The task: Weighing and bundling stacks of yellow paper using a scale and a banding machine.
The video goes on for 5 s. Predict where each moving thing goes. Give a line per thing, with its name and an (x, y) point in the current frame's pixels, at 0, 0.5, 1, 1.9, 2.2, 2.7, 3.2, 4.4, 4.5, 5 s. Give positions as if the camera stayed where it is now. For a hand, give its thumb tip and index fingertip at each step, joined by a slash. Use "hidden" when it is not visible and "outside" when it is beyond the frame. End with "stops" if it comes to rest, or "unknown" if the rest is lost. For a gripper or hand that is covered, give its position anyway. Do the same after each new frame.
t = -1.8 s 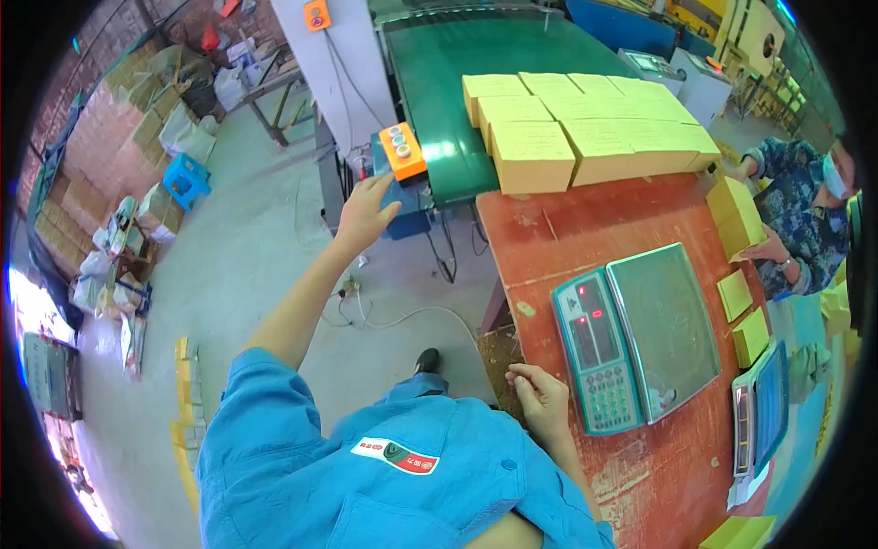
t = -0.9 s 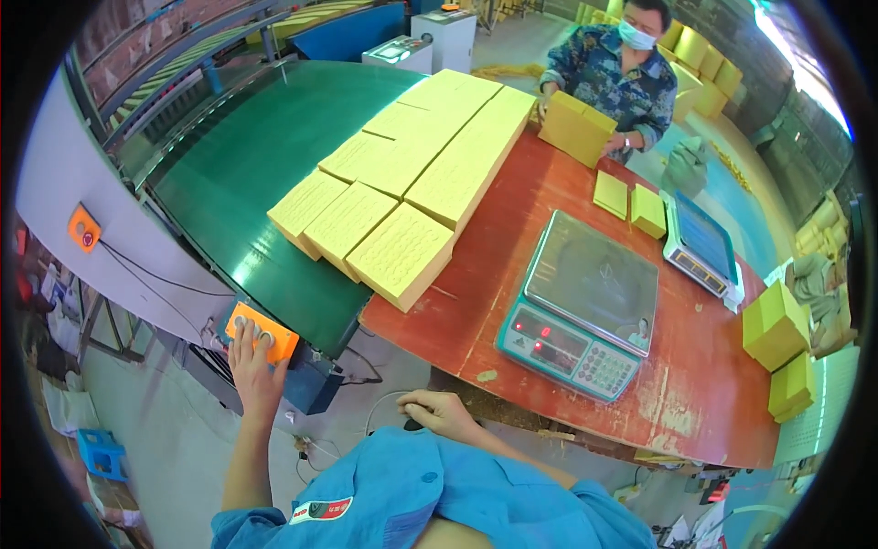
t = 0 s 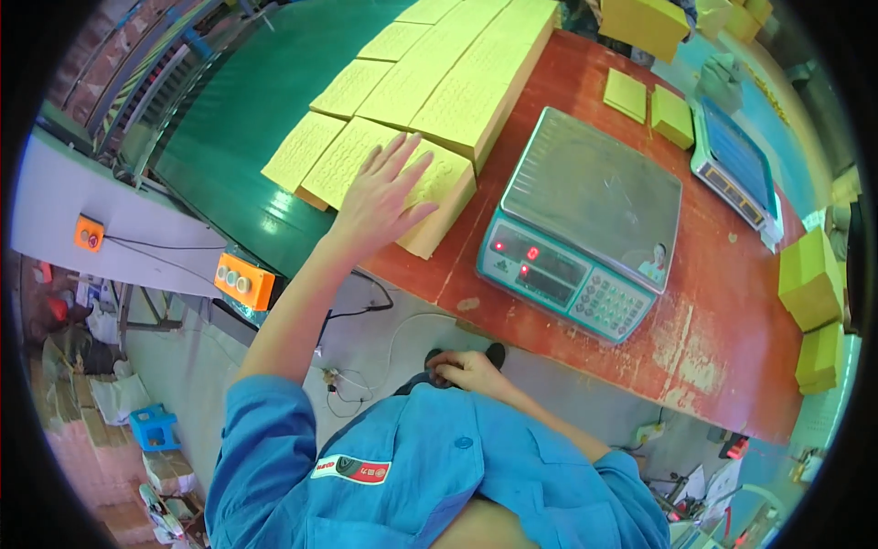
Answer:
yellow paper stack: (423, 196) (407, 268) (511, 199) (622, 183) (618, 185) (613, 210) stops
yellow paper stack: (460, 121) (460, 121) (460, 121) (458, 124) (469, 146) (413, 246) (407, 294) (602, 92) (627, 94) (634, 111)
left hand: (425, 202)/(425, 153) (425, 298)/(423, 239) (415, 195)/(472, 178) (485, 132)/(453, 94) (497, 161)/(468, 119) (406, 292)/(408, 229) (351, 320)/(389, 306) (614, 52)/(606, 51) (650, 47)/(631, 66) (667, 78)/(646, 92)
right hand: (438, 370)/(429, 366) (422, 337)/(417, 304) (496, 296)/(523, 228) (620, 234)/(621, 181) (628, 232)/(628, 179) (438, 237)/(423, 184) (422, 298)/(427, 262) (696, 141)/(665, 141) (700, 141)/(674, 144) (688, 158)/(668, 161)

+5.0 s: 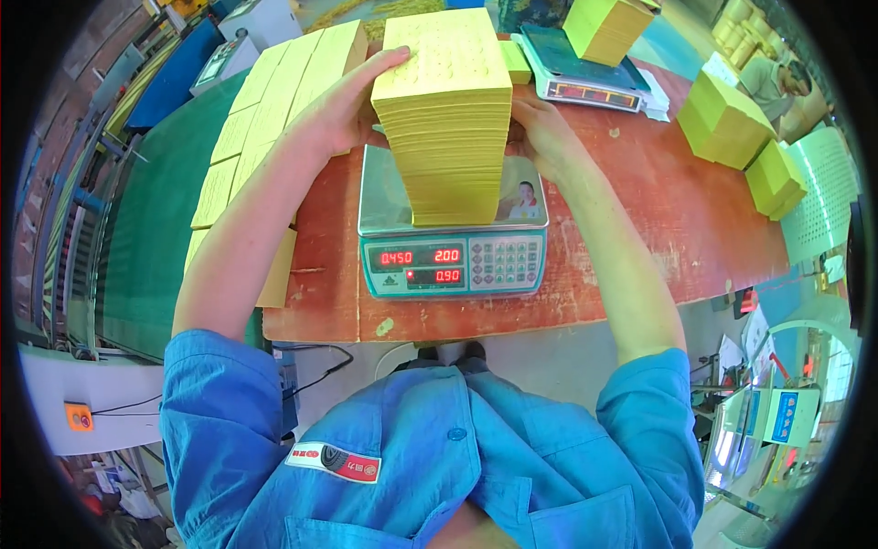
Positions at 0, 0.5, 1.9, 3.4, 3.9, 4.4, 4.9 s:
yellow paper stack: (453, 189) (453, 189) (453, 189) (450, 202) (635, 213) (734, 208) (748, 194)
yellow paper stack: (442, 85) (440, 89) (420, 124) (395, 127) (579, 157) (738, 166) (760, 163)
left hand: (416, 48)/(423, 67) (347, 82)/(385, 88) (308, 305)/(315, 299) (375, 74)/(393, 87) (591, 130)/(590, 143) (751, 156)/(728, 156) (768, 147)/(749, 155)
right hand: (501, 96)/(485, 111) (517, 102)/(500, 102) (606, 248)/(609, 228) (468, 231)/(438, 234) (660, 233)/(639, 235) (746, 240)/(745, 236) (740, 256)/(742, 250)

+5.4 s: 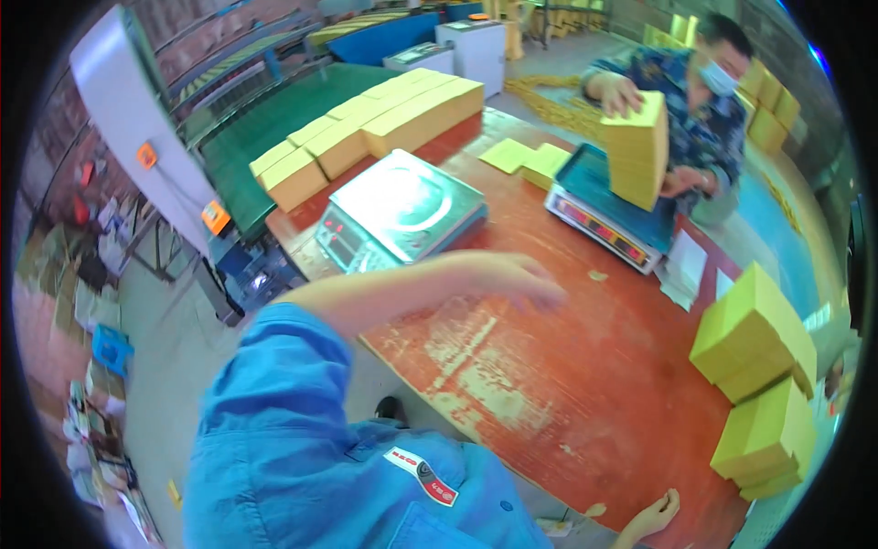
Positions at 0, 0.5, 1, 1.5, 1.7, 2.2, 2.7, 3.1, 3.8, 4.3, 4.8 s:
yellow paper stack: (394, 133) (394, 133) (410, 139) (378, 170) (333, 197) (272, 245) (372, 172) (405, 189) stops
yellow paper stack: (429, 114) (429, 114) (429, 114) (429, 114) (429, 114) (429, 114) (429, 114) (429, 114) (441, 122) (420, 149) (333, 207)
left hand: (562, 299)/(559, 305) (353, 149)/(353, 140) (426, 136)/(420, 114) (387, 170)/(388, 144) (340, 201)/(344, 170) (262, 242)/(261, 212) (341, 168)/(371, 161) (336, 185)/(351, 217) (457, 120)/(452, 99) (423, 151)/(426, 125) (326, 215)/(335, 180)
right hand: (669, 497)/(674, 490) (471, 349)/(473, 335) (450, 352)/(463, 340) (454, 349)/(466, 338) (376, 320)/(377, 308) (270, 279)/(278, 266) (341, 198)/(350, 156) (377, 218)/(385, 180) (429, 373)/(450, 375) (429, 365)/(451, 364) (373, 322)/(393, 303)

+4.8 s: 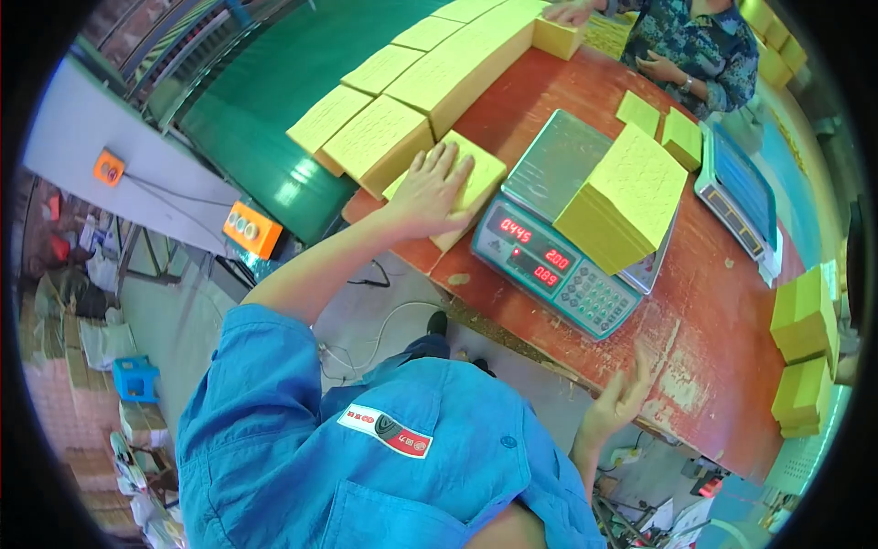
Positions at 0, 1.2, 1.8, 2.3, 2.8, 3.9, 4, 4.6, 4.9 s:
yellow paper stack: (449, 188) (376, 270) (624, 125) (672, 145) (667, 148) (649, 164) stops
left hand: (465, 212)/(468, 157) (349, 283)/(371, 267) (579, 72)/(593, 83) (674, 99)/(656, 122) (663, 100)/(650, 119) (390, 242)/(396, 247) (388, 254)/(393, 258) (409, 236)/(415, 239) (527, 52)/(532, 73)
right hand: (617, 374)/(640, 351) (402, 278)/(422, 250) (687, 184)/(653, 176) (697, 190)/(678, 188) (686, 187)/(669, 187) (666, 369)/(681, 359) (663, 368)/(678, 357) (664, 367)/(678, 356) (695, 276)/(699, 262)

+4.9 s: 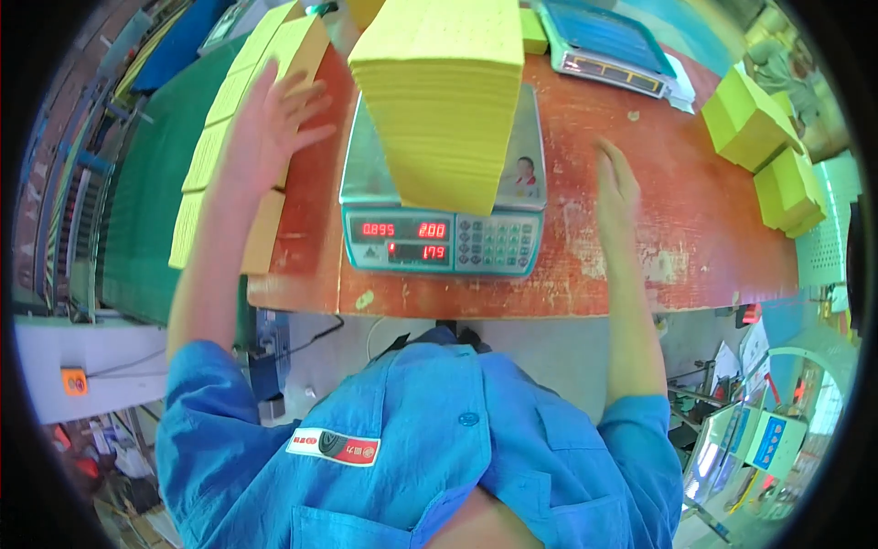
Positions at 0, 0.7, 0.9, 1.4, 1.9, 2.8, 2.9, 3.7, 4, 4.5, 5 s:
yellow paper stack: (449, 172) (466, 153) (475, 182) (683, 219) (753, 217) (768, 199) stops
yellow paper stack: (439, 69) (416, 71) (429, 92) (682, 178) (775, 179) (798, 188) stops
yellow paper stack: (261, 233) (261, 233) (261, 233) (261, 233) (261, 233) (261, 233) (261, 233) (250, 222) (279, 285) (349, 183) (474, 129)
left hand: (275, 69)/(307, 76) (388, 24)/(403, 42) (379, 35)/(405, 55) (660, 138)/(647, 146) (773, 162)/(754, 161) (742, 223)/(729, 219) (598, 226)/(604, 236) (256, 222)/(230, 203) (278, 298)/(247, 272) (296, 234)/(324, 193) (403, 195)/(470, 219)
right hand: (599, 157)/(597, 140) (472, 234)/(456, 232) (470, 216)/(446, 213) (692, 239)/(673, 233) (759, 259)/(764, 253) (755, 274)/(754, 267) (742, 254)/(742, 243) (378, 358)/(369, 349) (322, 330)/(317, 316) (360, 284)/(332, 215) (480, 172)/(481, 113)

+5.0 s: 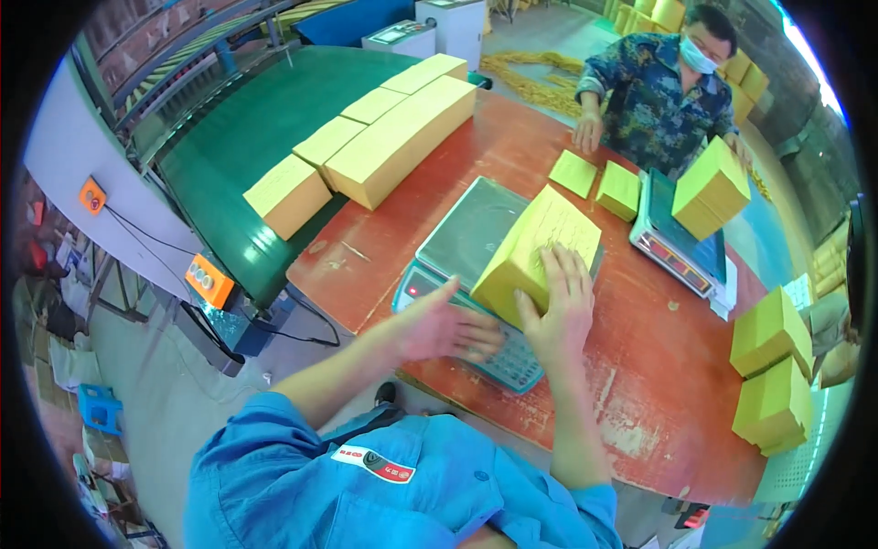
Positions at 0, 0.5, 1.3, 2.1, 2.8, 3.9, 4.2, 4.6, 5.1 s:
yellow paper stack: (538, 258) (548, 258) (548, 258) (548, 258) (548, 258) (523, 286) stops
yellow paper stack: (368, 169) (368, 170) (318, 287) (469, 213) (568, 209) (572, 205) (555, 225) (555, 225) (549, 214)
left hand: (460, 279)/(498, 324) (391, 176)/(373, 141) (273, 307)/(302, 311) (381, 185)/(427, 185) (552, 165)/(550, 178) (515, 176)/(546, 198) (400, 189)/(405, 181) (345, 267)/(350, 246) (478, 170)/(502, 178)
right hand: (526, 293)/(550, 251) (508, 317)/(536, 277) (335, 295)/(353, 272) (541, 271)/(514, 268) (607, 235)/(582, 244) (599, 228)/(581, 218) (690, 336)/(694, 293) unknown

